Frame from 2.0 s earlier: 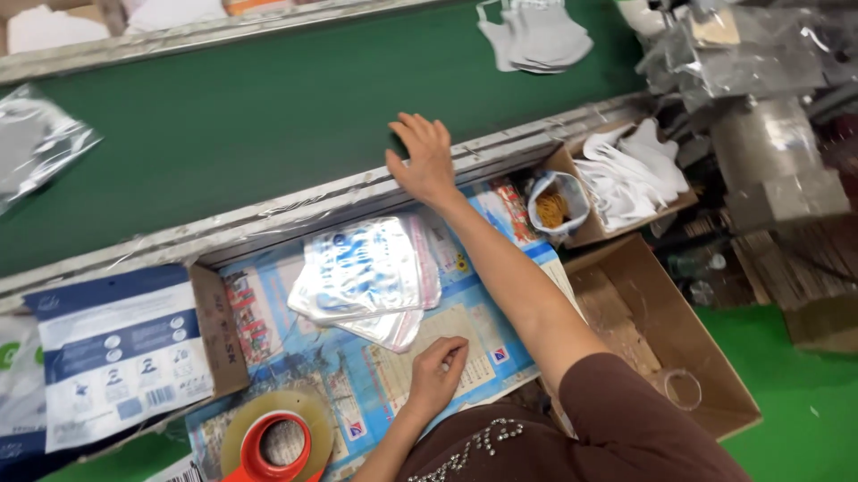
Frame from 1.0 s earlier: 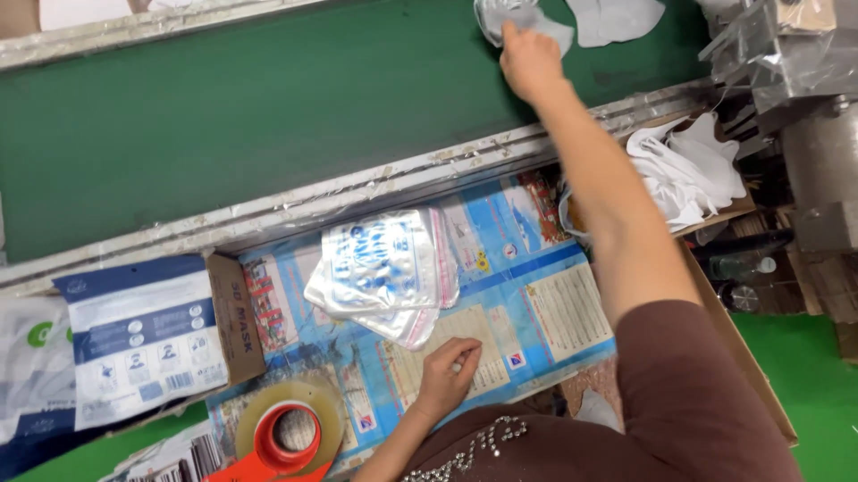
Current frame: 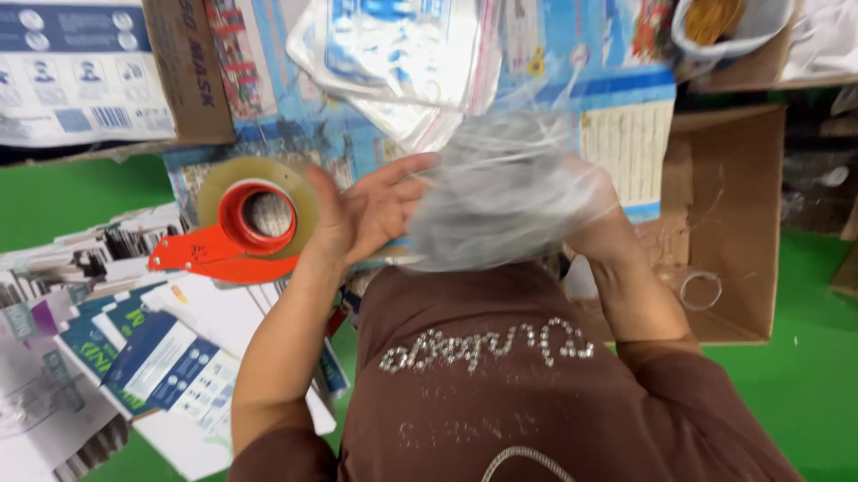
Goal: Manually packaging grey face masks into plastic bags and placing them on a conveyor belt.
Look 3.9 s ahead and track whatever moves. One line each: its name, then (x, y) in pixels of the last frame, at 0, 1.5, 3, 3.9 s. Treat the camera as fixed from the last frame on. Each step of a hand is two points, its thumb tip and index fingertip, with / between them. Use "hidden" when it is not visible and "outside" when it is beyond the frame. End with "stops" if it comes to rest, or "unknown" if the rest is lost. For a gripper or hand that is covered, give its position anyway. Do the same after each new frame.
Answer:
stack of grey face masks: (499, 194) (505, 229) (540, 211) (518, 165)
clear plastic bag: (402, 43) (402, 43) (463, 227) (500, 167)
left hand: (352, 217)/(436, 166) (475, 235)/(497, 200) (492, 232)/(500, 178) (467, 165)/(469, 156)
right hand: (535, 196)/(532, 164) (492, 216)/(481, 160) (507, 217)/(505, 172) (592, 142)/(605, 133)

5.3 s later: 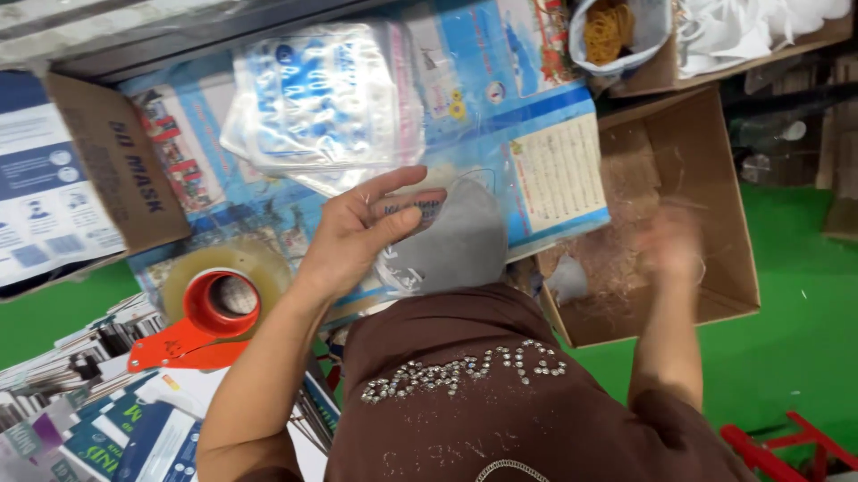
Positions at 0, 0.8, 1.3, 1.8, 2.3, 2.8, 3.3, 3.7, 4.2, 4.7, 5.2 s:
stack of grey face masks: (453, 241) (467, 300) (456, 272) outside hidden hidden hidden hidden hidden hidden hidden
clear plastic bag: (442, 230) (460, 287) (452, 267) outside hidden hidden hidden hidden hidden hidden hidden
stack of grey face masks: hidden hidden hidden hidden hidden outside outside outside outside (404, 176) (414, 209)
single grey face mask: hidden hidden hidden hidden hidden hidden hidden hidden hidden (413, 98) (526, 60)
left hand: (415, 218)/(419, 172) (404, 254)/(425, 222) (399, 292)/(400, 285) (154, 86)/(106, 59) (467, 231)/(469, 222) (467, 232)/(471, 223) (466, 231)/(469, 221) (461, 230)/(464, 221) (453, 222)/(448, 183) (397, 201)/(386, 184) (397, 229)/(383, 199)
right hand: (725, 215)/(723, 236) (506, 231)/(497, 224) (498, 239)/(503, 225) (508, 132)/(503, 107) outside outside outside outside outside (447, 193)/(438, 158) (558, 52)/(566, 60)

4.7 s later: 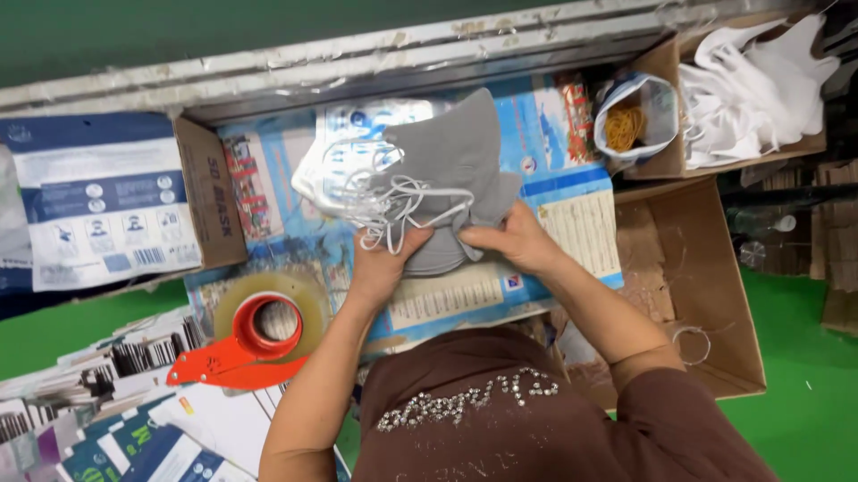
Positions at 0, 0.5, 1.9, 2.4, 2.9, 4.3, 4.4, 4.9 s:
stack of grey face masks: (440, 208) (445, 237) (438, 283) (456, 297) (426, 266) (468, 242) (475, 278) (467, 309)
single grey face mask: (449, 150) (545, 125) hidden hidden hidden hidden hidden hidden
single grey face mask: hidden hidden hidden (485, 229) (526, 174) hidden hidden hidden
left hand: (428, 233)/(419, 219) (425, 258)/(413, 233) (418, 309)/(419, 267) (443, 316)/(429, 269) (428, 284)/(419, 261) (450, 296)/(453, 273) (440, 299)/(450, 269) (455, 296)/(462, 265)
right hand: (472, 231)/(465, 202) (570, 120)/(577, 126) (476, 274)/(455, 233) (507, 179)/(505, 178) (578, 164)/(581, 157) (485, 284)/(488, 253) (478, 283)/(475, 239) (464, 284)/(456, 247)

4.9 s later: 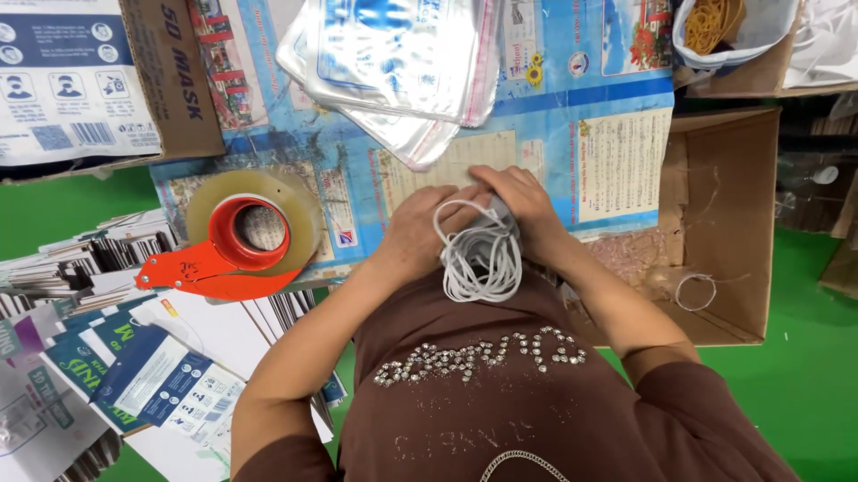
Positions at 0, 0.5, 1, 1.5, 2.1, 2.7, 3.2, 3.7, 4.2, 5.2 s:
stack of grey face masks: (483, 248) (558, 51) (537, 81) (546, 173) (498, 191) (525, 193) (522, 253) (533, 226) (542, 249) (518, 124)
clear plastic bag: (399, 51) (397, 21) (397, 4) (442, 165) (491, 193) (504, 177) (512, 230) (521, 204) (533, 229) (505, 118)
left hand: (470, 229)/(485, 196) (452, 58)/(436, 23) (446, 59)/(446, 55) (467, 179)/(439, 74) (511, 214)/(499, 166) (475, 180)/(460, 151) (497, 204)/(473, 101) (495, 198)/(510, 163) (487, 197)/(507, 170) (402, 82)/(399, 62)
right hand: (480, 214)/(479, 169) (526, 79)/(511, 72) (521, 105)/(519, 75) (504, 207)/(513, 163) (504, 207)/(501, 191) (629, 116)/(680, 95) (494, 129)/(492, 88) (808, 200)/(793, 217) (577, 211)/(565, 162) (608, 15)/outside

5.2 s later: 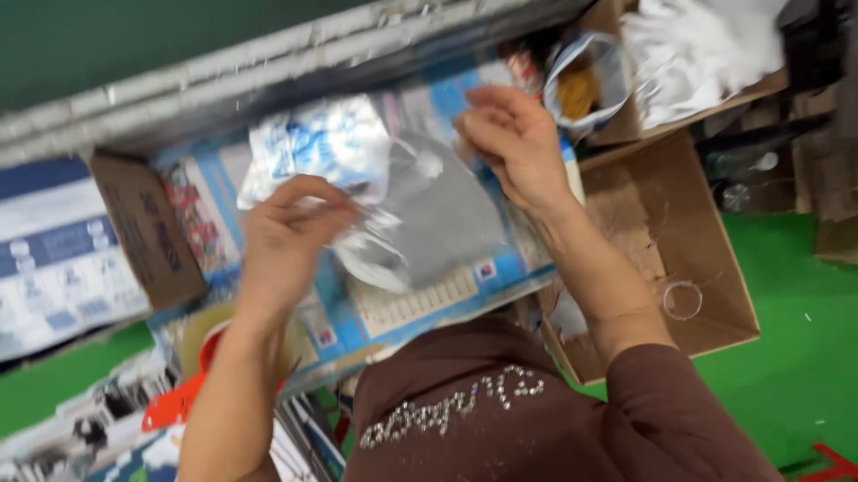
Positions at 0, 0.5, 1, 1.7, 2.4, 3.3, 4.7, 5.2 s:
stack of grey face masks: (426, 217) outside outside hidden hidden hidden hidden hidden
clear plastic bag: (418, 214) outside outside hidden hidden hidden hidden hidden
stack of grey face masks: hidden hidden hidden (417, 270) (418, 302) (423, 148) (432, 195) (409, 204)
clear plastic bag: hidden (337, 158) (337, 158) (337, 158) (337, 158) (319, 158) (324, 165) (337, 192)
left hand: (333, 209)/(326, 197) (290, 169)/(278, 144) (345, 245)/(326, 214) (386, 295)/(400, 257) (420, 294)/(411, 269) (364, 167)/(352, 154) (342, 217)/(338, 215) (381, 254)/(376, 247)

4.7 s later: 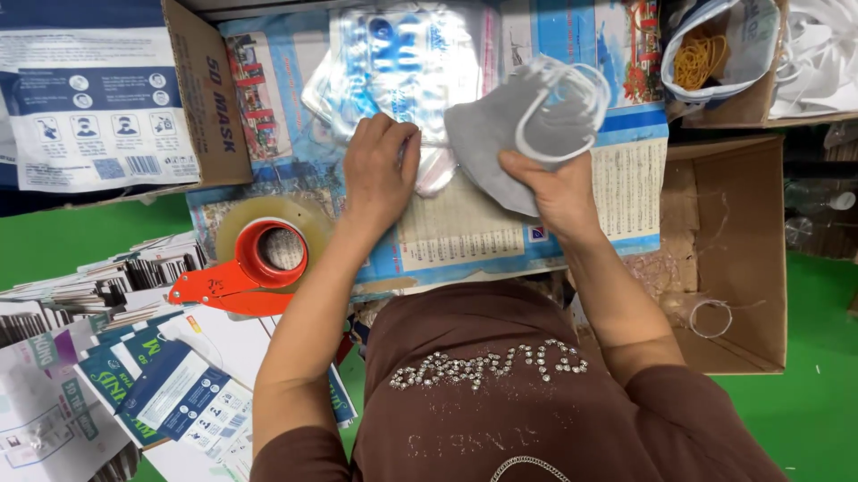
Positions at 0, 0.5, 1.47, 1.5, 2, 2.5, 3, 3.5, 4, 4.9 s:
stack of grey face masks: (520, 137) (490, 140) (493, 219) (486, 222) (489, 208) (501, 270) (513, 280) (494, 243) (527, 250) (514, 231)
clear plastic bag: (402, 74) (413, 106) (459, 226) (459, 226) (501, 199) (502, 236) (506, 253) (488, 226) (523, 228) (511, 226)
left hand: (416, 136)/(413, 132) (456, 185)/(454, 177) (479, 275)/(476, 191) (478, 267)/(475, 197) (473, 213)/(451, 206) (476, 243)/(480, 208) (485, 234)/(476, 159) (463, 228)/(464, 171) (488, 210)/(509, 183) (434, 226)/(431, 212)
right hand: (503, 160)/(522, 117) (488, 163)/(489, 127) (483, 241)/(479, 216) (485, 250)/(474, 219) (580, 178)/(582, 167) (557, 205)/(560, 195) (492, 177)/(492, 147) (808, 140)/(806, 152) (689, 240)/(694, 237) (576, 167)/(585, 148)

